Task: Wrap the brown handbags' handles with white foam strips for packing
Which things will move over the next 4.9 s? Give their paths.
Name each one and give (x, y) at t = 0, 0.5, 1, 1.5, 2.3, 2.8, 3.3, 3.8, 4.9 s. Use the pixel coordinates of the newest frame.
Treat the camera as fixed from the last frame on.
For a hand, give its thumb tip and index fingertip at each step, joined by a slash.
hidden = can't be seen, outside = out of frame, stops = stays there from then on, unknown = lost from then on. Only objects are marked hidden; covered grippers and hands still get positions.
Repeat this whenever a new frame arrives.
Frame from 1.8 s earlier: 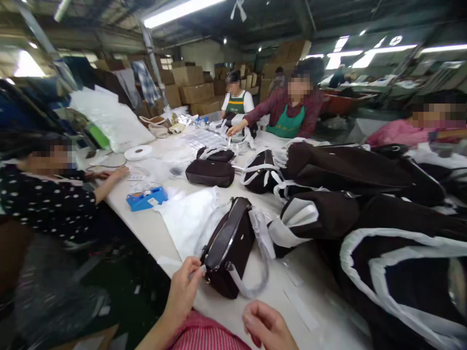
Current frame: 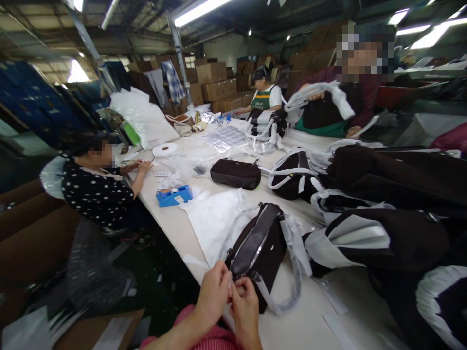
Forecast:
left hand: (228, 273)/(228, 279) (222, 283)/(229, 289) (222, 281)/(226, 288) (219, 276)/(220, 280) (222, 288)/(224, 278) (222, 287)/(226, 285) (222, 283)/(225, 289) (219, 286)/(224, 294) (222, 297)/(225, 301)
right hand: (229, 276)/(235, 289) (227, 257)/(226, 269) (234, 275)/(215, 276) (226, 278)/(227, 279) (224, 269)/(223, 277) (218, 276)/(208, 269) (218, 268)/(215, 259) (220, 274)/(221, 280) (230, 292)/(222, 285)

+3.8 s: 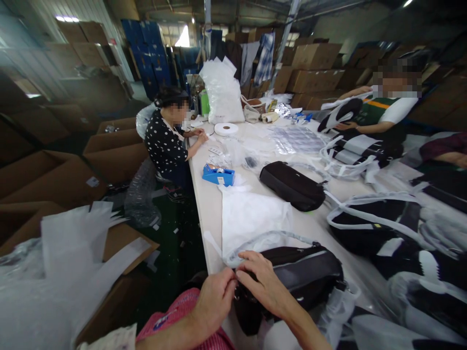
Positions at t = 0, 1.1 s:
left hand: (234, 281)/(235, 292) (234, 294)/(235, 300)
right hand: (239, 272)/(237, 278) (243, 296)/(239, 285)

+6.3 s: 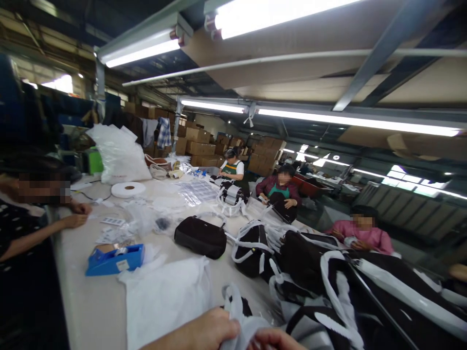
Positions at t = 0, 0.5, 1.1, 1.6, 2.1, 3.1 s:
small brown handbag with wrapped handles: (244, 321) (244, 331) (237, 321) (230, 321) (229, 321) (239, 327)
short white foam tie strip: (233, 303) (221, 275) (225, 272) (226, 276) (226, 291) (257, 290)
left hand: (250, 325)/outside (236, 312)/(235, 312) (226, 271)/(223, 260) (220, 277)/(234, 265) (221, 286)/(228, 293) unknown

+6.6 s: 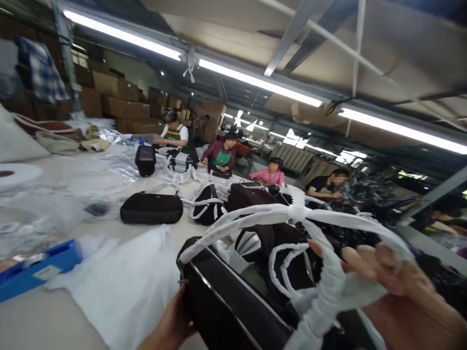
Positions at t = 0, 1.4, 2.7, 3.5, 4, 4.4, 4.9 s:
small brown handbag with wrapped handles: (233, 303) (226, 299) (226, 299) (224, 301) (225, 297) (221, 295) (220, 296)
short white foam tie strip: (296, 207) (245, 231) stops
narrow white foam sleeve: hidden (263, 329) outside (309, 336) (307, 327) (322, 343) (298, 332)
left hand: (191, 280)/(204, 286) outside outside (267, 331)/(273, 305) (273, 318)/(276, 317) (272, 313)/(275, 321) (274, 316)/(275, 321)
right hand: (365, 257)/(356, 264) (262, 332)/(257, 324) outside (311, 332)/(299, 331) (309, 323)/(297, 320) (319, 334)/(312, 318) (298, 324)/(294, 337)

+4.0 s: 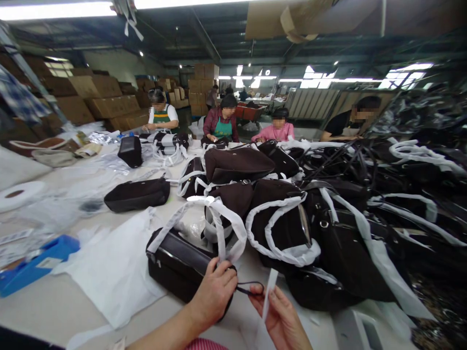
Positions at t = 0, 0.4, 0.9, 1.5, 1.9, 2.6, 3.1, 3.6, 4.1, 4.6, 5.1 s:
narrow white foam sleeve: (269, 295) (296, 306) (264, 298) (256, 283) (256, 288) (256, 278) (257, 282) (258, 279) (270, 301) (271, 312) (269, 315)
left hand: (235, 286)/(239, 285) (232, 282)/(237, 289) (234, 285)/(238, 289) (234, 285)/(237, 289) (232, 284)/(237, 288) (232, 284)/(238, 290) (239, 293)/(248, 280) (244, 289)/(249, 294) (249, 288)/(250, 299) (246, 292)/(246, 306) (248, 295)/(246, 307)
right hand: (268, 290)/(261, 286) (290, 298)/(291, 279) (261, 291)/(262, 302) (254, 287)/(254, 298) (254, 293)/(258, 305) (254, 296)/(250, 285) (254, 292)/(253, 294) (256, 293)/(253, 290) (266, 296)/(269, 306) (266, 303)/(269, 319) (264, 299)/(265, 320)

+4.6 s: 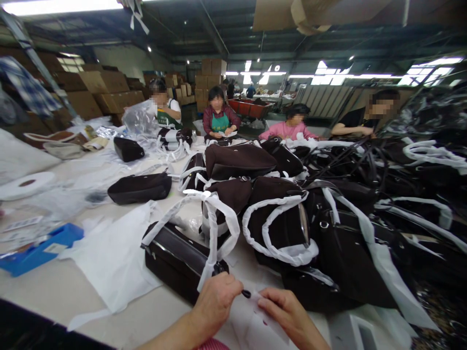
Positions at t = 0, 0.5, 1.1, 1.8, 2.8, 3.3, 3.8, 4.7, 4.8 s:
small brown handbag with wrapped handles: (183, 262) (183, 262) (183, 262) (183, 264) (175, 272) (168, 283) (138, 312) (143, 313) (145, 311)
short white foam tie strip: (205, 195) (205, 195) (205, 195) (205, 195) (205, 198) (204, 212) (193, 280) hidden hidden
narrow white foam sleeve: (260, 307) (257, 310) (260, 301) (244, 290) (231, 308) (200, 344) outside outside outside
left hand: (237, 286)/(237, 300) (239, 289)/(236, 301) (237, 287)/(235, 298) (234, 294)/(239, 291) (216, 298)/(228, 287) (205, 317)/(198, 331) outside outside outside
right hand: (256, 298)/(258, 314) (253, 294)/(254, 315) (256, 296)/(256, 303) (247, 296)/(243, 291) (223, 284)/(214, 251) (211, 343)/(208, 347) outside outside outside

